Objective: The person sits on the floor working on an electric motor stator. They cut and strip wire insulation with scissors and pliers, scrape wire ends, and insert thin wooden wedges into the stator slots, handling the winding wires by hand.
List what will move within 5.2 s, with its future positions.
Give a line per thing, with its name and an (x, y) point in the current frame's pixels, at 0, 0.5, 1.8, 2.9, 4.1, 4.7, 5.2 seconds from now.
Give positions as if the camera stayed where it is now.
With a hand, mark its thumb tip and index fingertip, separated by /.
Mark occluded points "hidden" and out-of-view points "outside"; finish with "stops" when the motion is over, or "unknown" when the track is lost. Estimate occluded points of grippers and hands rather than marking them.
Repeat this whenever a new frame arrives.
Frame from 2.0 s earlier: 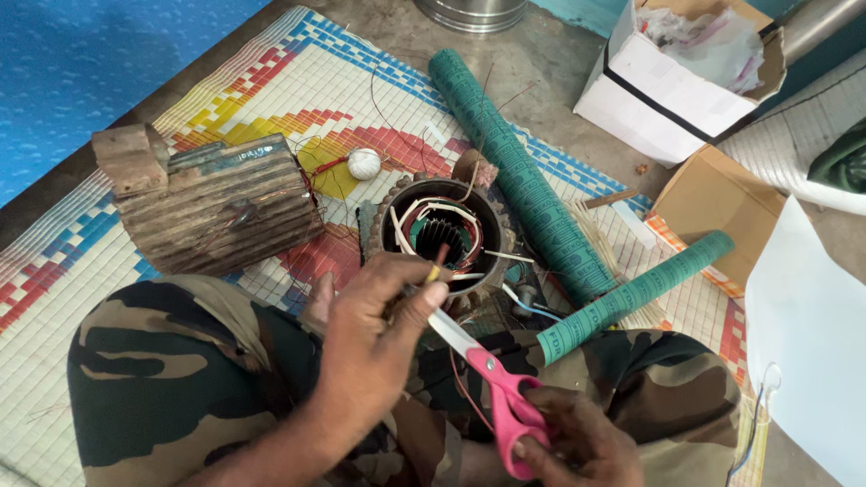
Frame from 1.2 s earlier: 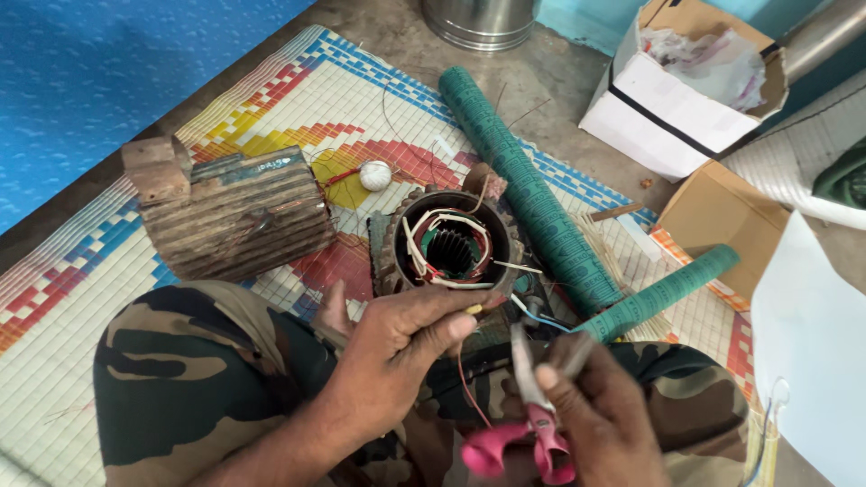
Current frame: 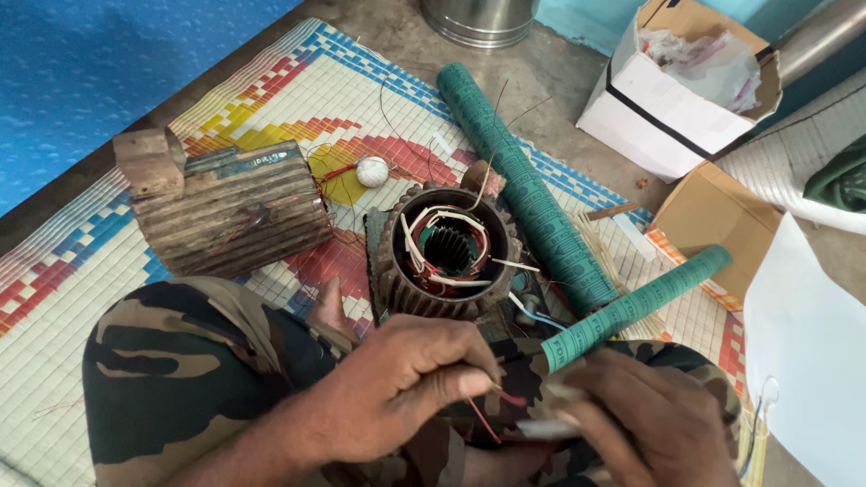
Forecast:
pink-handled scissors: (566, 422) (583, 424) (546, 446) (529, 464) (555, 480) (554, 485) (535, 470)
yellow insulated wire: (490, 387) (513, 401) (522, 418) (510, 447) (514, 417) (529, 434) (518, 449)
left hand: (490, 385)/(486, 379) (501, 405)/(503, 388) (511, 429)/(513, 409) (494, 446)/(495, 433) (486, 435)/(500, 415) (500, 452)/(509, 423) (508, 457)/(507, 431)
right hand: (569, 410)/(570, 390) (569, 396)/(562, 382) (550, 435)/(560, 412) (525, 474)/(545, 439) (558, 415)/(526, 421) (566, 434)/(548, 468) (516, 478)/(534, 441)

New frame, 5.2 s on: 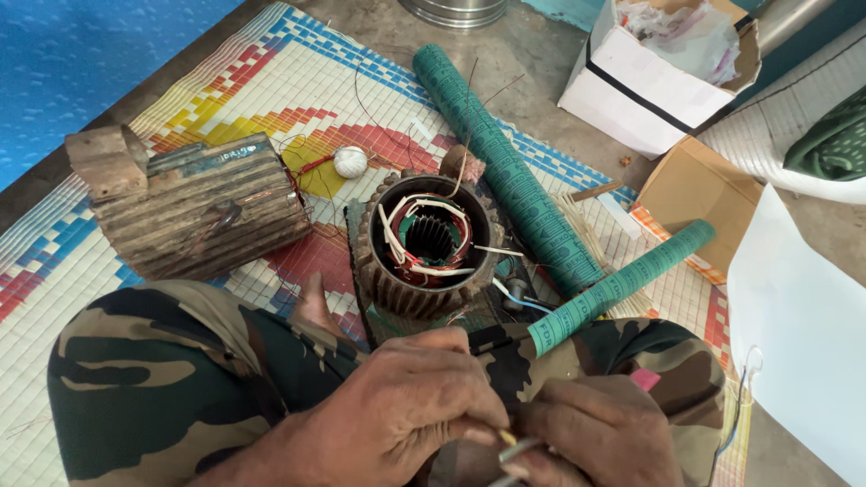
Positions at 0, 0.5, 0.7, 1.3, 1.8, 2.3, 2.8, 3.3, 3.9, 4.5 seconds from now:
pink-handled scissors: (528, 453) (524, 463) (648, 378) (595, 438) (575, 465) (555, 457) (520, 470) (551, 468) (536, 445) (527, 456)
yellow insulated wire: (506, 437) (505, 451) (517, 474) (498, 433) (504, 432) (515, 445) (377, 320) (383, 318) (516, 428) (511, 442)
left hand: (497, 445)/(495, 420) (495, 460)/(490, 437) (495, 468)/(498, 450) (483, 426)/(488, 418) (476, 430)/(493, 421) (463, 470)/(501, 425) (481, 436)/(498, 402) (466, 429)/(490, 398) (477, 431)/(499, 410) (484, 441)/(494, 423)
right hand: (508, 463)/(525, 425) (524, 475)/(540, 433) (557, 469)/(565, 441) (580, 484)/(565, 454) outside/(538, 466) (545, 472)/(549, 440) (524, 434)/(517, 442) (534, 434)/(532, 426) (536, 441)/(545, 412) (519, 475)/(534, 426)

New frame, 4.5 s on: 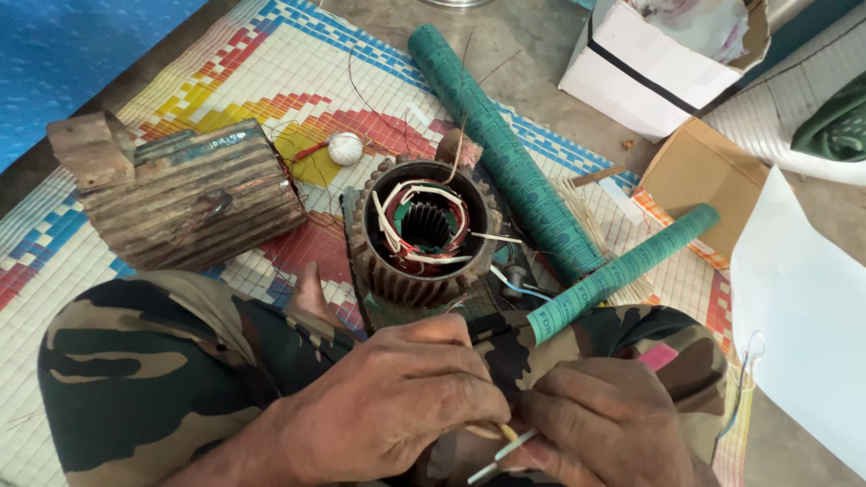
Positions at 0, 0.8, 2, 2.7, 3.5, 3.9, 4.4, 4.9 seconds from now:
pink-handled scissors: (525, 444) (691, 369) (689, 385) (552, 447) (524, 460) (578, 451) (615, 434) (555, 464)
yellow insulated wire: (507, 432) (489, 414) (486, 429) (506, 412) (364, 327) (357, 326) (490, 390) (502, 405)
left hand: (481, 430)/(490, 413) (469, 415)/(476, 397) (464, 436)/(472, 419) (477, 427)/(481, 402) (477, 431)/(497, 403) (473, 417)/(481, 399) (458, 409)/(476, 377) (489, 413)/(486, 387)
right hand: (517, 462)/(533, 414) (560, 441)/(568, 409) (545, 440)/(574, 415) (540, 416)/(552, 421) (522, 412)/(496, 424) (571, 369)/(548, 417) (631, 351)/(586, 378) (519, 430)/(515, 437)

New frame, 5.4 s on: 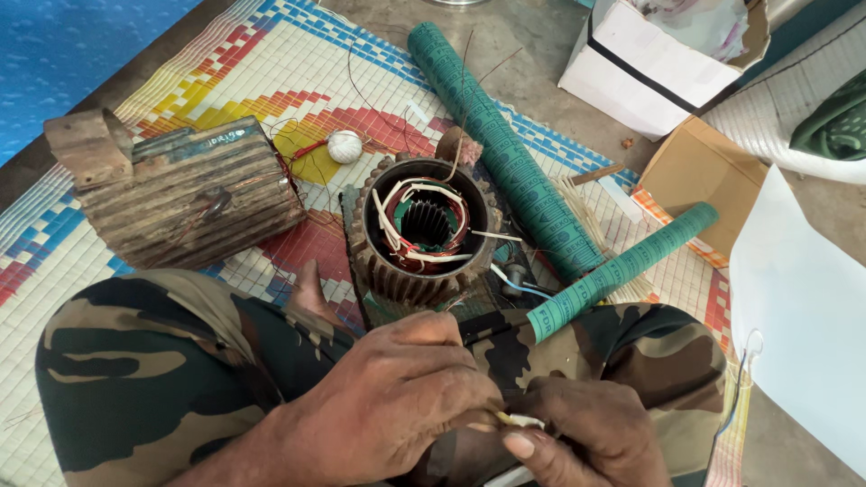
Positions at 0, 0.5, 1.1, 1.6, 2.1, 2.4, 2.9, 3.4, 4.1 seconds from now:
pink-handled scissors: (528, 471) (543, 454) (526, 443) (571, 436) (522, 421) stops
yellow insulated wire: (502, 418) (505, 412) (500, 428) (486, 401) (497, 406) (485, 390) (500, 412) (482, 361) (472, 247)
thin copper lead wire with white sleeve: (501, 235) (501, 235) (501, 235) (501, 235) hidden hidden hidden hidden (500, 265)
left hand: (484, 429)/(490, 398) (491, 416)/(485, 394) (482, 433)/(476, 413) (475, 401)/(476, 391) (485, 435)/(494, 393) (463, 405)/(465, 380) (455, 451)/(488, 407) (434, 387)/(452, 365) (487, 268)/(486, 235)
right hand: (518, 444)/(519, 424) (525, 436)/(529, 411) (529, 441)/(536, 416) (569, 430)/(573, 406) (514, 414)/(509, 423) (646, 354)/(623, 401) (535, 399)/(523, 427) (521, 354)/(517, 378) (516, 279)/(509, 275)

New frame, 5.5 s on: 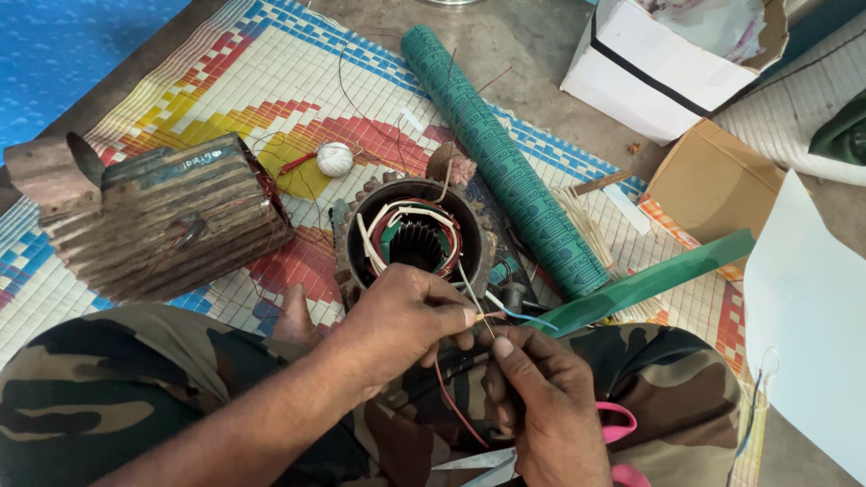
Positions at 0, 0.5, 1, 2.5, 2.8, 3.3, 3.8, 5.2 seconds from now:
yellow insulated wire: (478, 318) (483, 312) (369, 405) hidden (383, 380) (391, 379) hidden hidden
thin copper lead wire with white sleeve: (482, 311) (480, 304) (482, 307) (500, 293) (505, 294) (493, 286) (499, 293) (492, 294)
left hand: (475, 314)/(477, 325) (473, 309)/(475, 324) (479, 303)/(477, 314) (502, 301)/(502, 313) (507, 301)/(506, 310) (506, 296)/(507, 302) stops
right hand: (504, 344)/(487, 341) (506, 340)/(483, 339) (512, 335)/(505, 293) (524, 299)/(515, 318) (544, 296)/(535, 312) (532, 321)/(520, 290) (536, 300)/(522, 308) (532, 321)/(519, 289)

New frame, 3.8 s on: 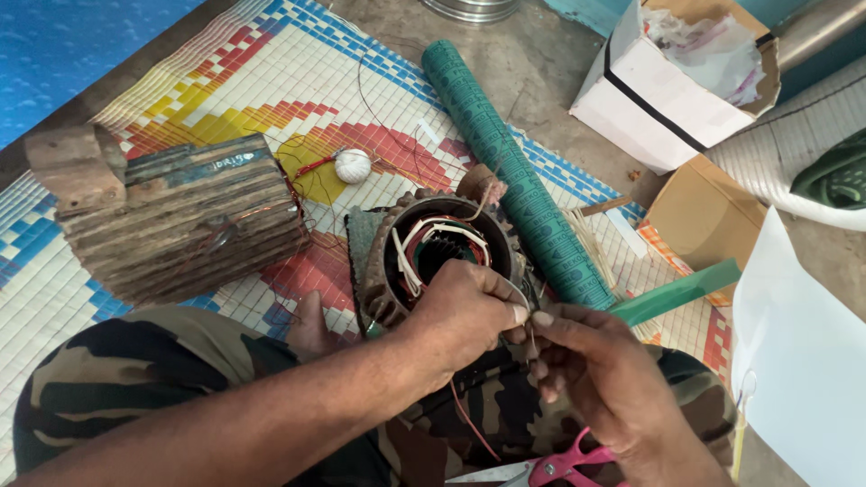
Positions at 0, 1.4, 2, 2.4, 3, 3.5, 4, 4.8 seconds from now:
right hand: (547, 318)/(532, 324) (545, 339)/(536, 308) (551, 319)/(545, 314) (534, 334)/(536, 319) (546, 341)/(539, 309) (535, 319)/(525, 312) (539, 338)/(536, 312) (551, 354)/(538, 312)

